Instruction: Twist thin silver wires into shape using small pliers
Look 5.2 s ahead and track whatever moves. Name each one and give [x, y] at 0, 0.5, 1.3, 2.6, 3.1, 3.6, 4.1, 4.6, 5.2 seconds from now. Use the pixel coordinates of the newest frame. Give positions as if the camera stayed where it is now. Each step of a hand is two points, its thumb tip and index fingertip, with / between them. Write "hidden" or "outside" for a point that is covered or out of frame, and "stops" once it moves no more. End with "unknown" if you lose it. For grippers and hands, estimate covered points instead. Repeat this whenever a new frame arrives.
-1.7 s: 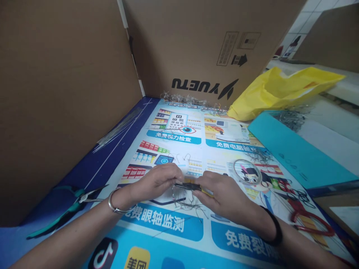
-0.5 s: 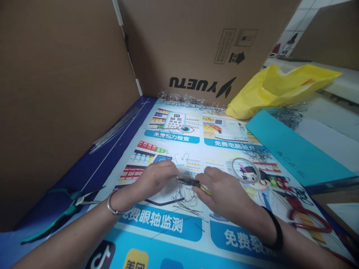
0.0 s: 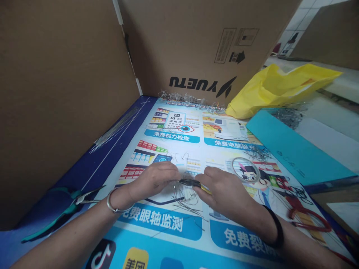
yellow-handled small pliers: [200, 184] [205, 178] [200, 191] [199, 184] [198, 185] stops
thin bent silver wire piece: [179, 189] [178, 186] [172, 193] [173, 191] [173, 190] [173, 189] stops
left hand: [177, 178]/[183, 181] [171, 173]/[178, 179] [173, 182]/[180, 190] [177, 178]/[181, 183] [176, 175]/[181, 180] [173, 172]/[179, 178] stops
right hand: [196, 187]/[198, 185] [206, 181]/[203, 176] [200, 196]/[195, 192] [196, 192]/[193, 186] [194, 190]/[189, 183] [193, 188]/[186, 183] [192, 186]/[190, 184] [193, 187]/[191, 182] [192, 187]/[194, 191]

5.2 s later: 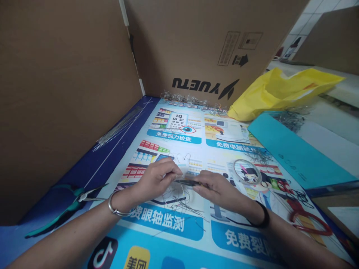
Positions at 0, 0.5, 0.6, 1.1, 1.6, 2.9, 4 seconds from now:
yellow-handled small pliers: [199, 183] [209, 177] [215, 178] [219, 178] [225, 178] stops
thin bent silver wire piece: [176, 186] [177, 180] [177, 179] [179, 179] [183, 184] [183, 188] [187, 192]
left hand: [178, 172]/[181, 177] [173, 166]/[179, 168] [173, 165]/[177, 167] [173, 166]/[178, 167] [176, 171]/[180, 173] [183, 178]/[185, 183] [184, 183]/[182, 191]
right hand: [194, 187]/[196, 191] [207, 183]/[207, 178] [211, 183]/[211, 177] [198, 184]/[197, 181] [195, 186]/[194, 185] [194, 190]/[191, 187] [195, 187]/[193, 188]

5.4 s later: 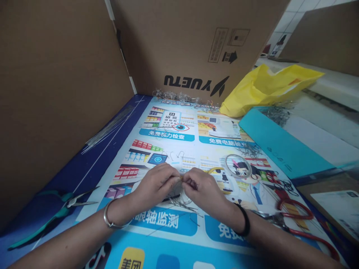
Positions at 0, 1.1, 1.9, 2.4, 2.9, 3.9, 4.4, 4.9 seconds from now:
left hand: [178, 178]/[180, 182] [174, 178]/[175, 183] [175, 180]/[179, 184] [175, 181]/[177, 187] [176, 182]/[176, 188] [175, 180]/[178, 183] stops

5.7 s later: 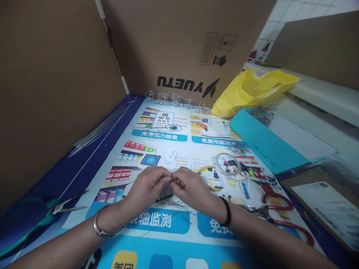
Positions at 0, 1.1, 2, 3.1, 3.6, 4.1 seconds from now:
yellow-handled small pliers: [209, 173] [201, 172] [192, 177] [190, 179] [195, 178] [191, 180]
thin bent silver wire piece: [170, 188] [165, 180] [167, 186] stops
left hand: [168, 177]/[173, 179] [164, 170]/[168, 172] [168, 177]/[173, 177] [168, 178]/[169, 180] [167, 175]/[170, 177] [167, 177]/[170, 177]
right hand: [174, 183]/[174, 185] [208, 175]/[204, 175] [188, 181]/[192, 177] [187, 184]/[190, 182] [192, 181]/[194, 179] [189, 183]/[192, 182]

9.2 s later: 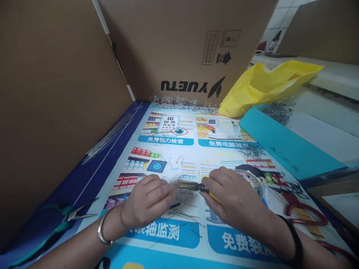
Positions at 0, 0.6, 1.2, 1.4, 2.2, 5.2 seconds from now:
yellow-handled small pliers: [204, 188] [213, 176] [219, 174] [219, 174] [219, 174] hidden
thin bent silver wire piece: [177, 188] [175, 181] [176, 188] [177, 189] [176, 193] hidden
left hand: [169, 197]/[175, 196] [169, 191]/[173, 192] [170, 184]/[170, 188] [170, 185]/[171, 189] [170, 184]/[170, 188] [140, 154]/[141, 159]
right hand: [204, 191]/[205, 189] [210, 178]/[214, 178] [184, 191]/[183, 181] [185, 187]/[180, 182] [186, 188]/[179, 188] unknown

